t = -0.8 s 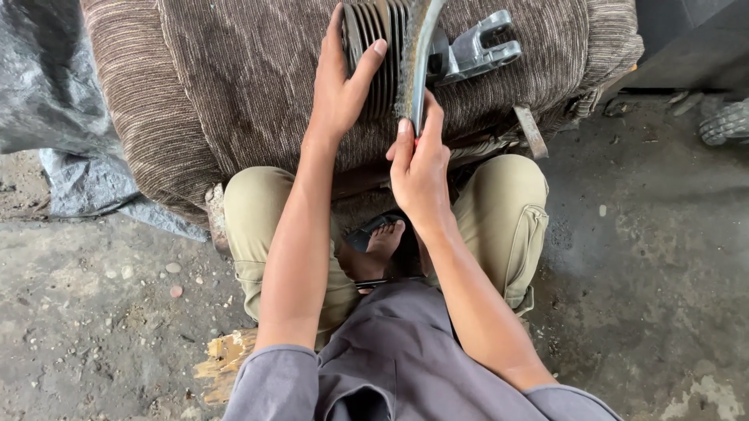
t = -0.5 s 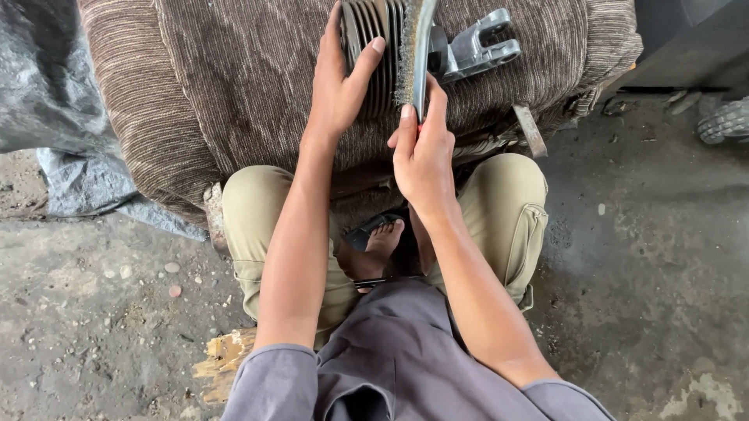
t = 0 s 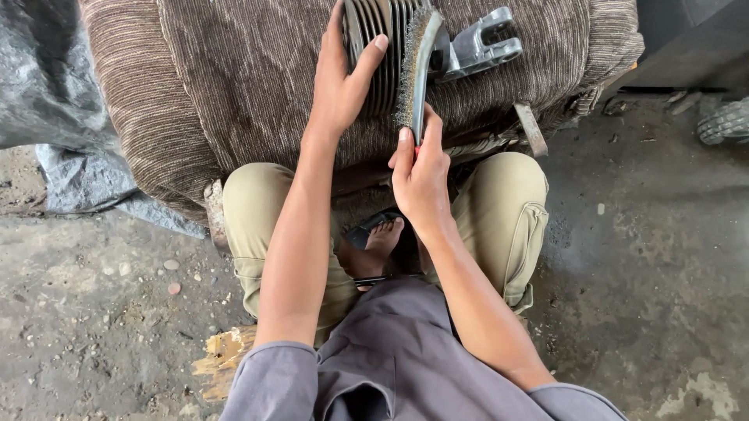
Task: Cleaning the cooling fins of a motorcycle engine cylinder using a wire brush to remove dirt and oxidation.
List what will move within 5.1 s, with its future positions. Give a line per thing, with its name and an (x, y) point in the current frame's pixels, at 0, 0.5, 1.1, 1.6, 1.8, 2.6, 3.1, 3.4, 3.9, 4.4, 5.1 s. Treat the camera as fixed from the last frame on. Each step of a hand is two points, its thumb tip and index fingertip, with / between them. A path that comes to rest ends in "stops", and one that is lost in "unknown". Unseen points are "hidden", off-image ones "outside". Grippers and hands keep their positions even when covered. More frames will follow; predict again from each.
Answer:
wire brush with red handle: (414, 80) (416, 90) (417, 91) (417, 82) (418, 74) (415, 57) (416, 44) (415, 42) (415, 38) (415, 35) (409, 45)
left hand: (379, 39)/outside (378, 40)/outside (379, 40)/(360, 4) (378, 39)/(363, 10) (376, 40)/(363, 16) (376, 40)/(355, 8) (375, 40)/(356, 10) (375, 40)/(364, 19) stops
right hand: (406, 133)/(417, 108) (407, 140)/(415, 119) (406, 141)/(415, 121) (409, 130)/(421, 103) (408, 121)/(424, 85) (411, 101)/(422, 64) (412, 73)/(422, 38) (412, 67)/(420, 32) (411, 58)/(416, 25) (411, 46)/(411, 32) (405, 75)/(416, 37)

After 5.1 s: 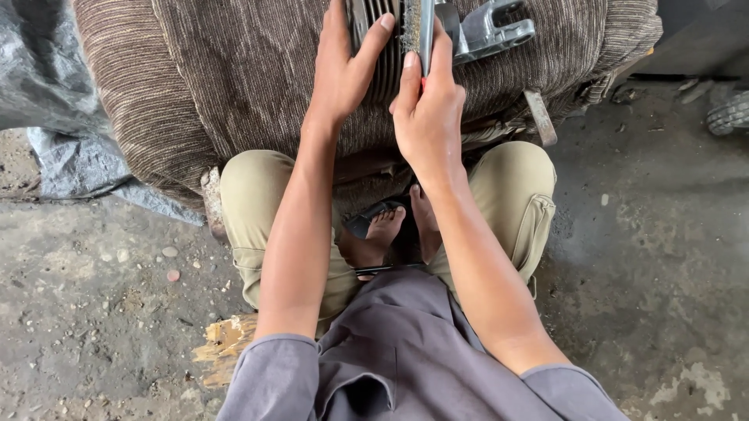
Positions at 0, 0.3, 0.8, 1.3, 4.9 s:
wire brush with red handle: (419, 25) (420, 33) (418, 64) (422, 54) (418, 79)
left hand: (383, 19)/outside (384, 21)/outside (385, 21)/outside (383, 18)/outside (380, 24)/(367, 47)
right hand: (414, 57)/(426, 16) (415, 73)/(425, 33) (412, 118)/(421, 84) (417, 103)/(424, 71) (409, 116)/(425, 78)

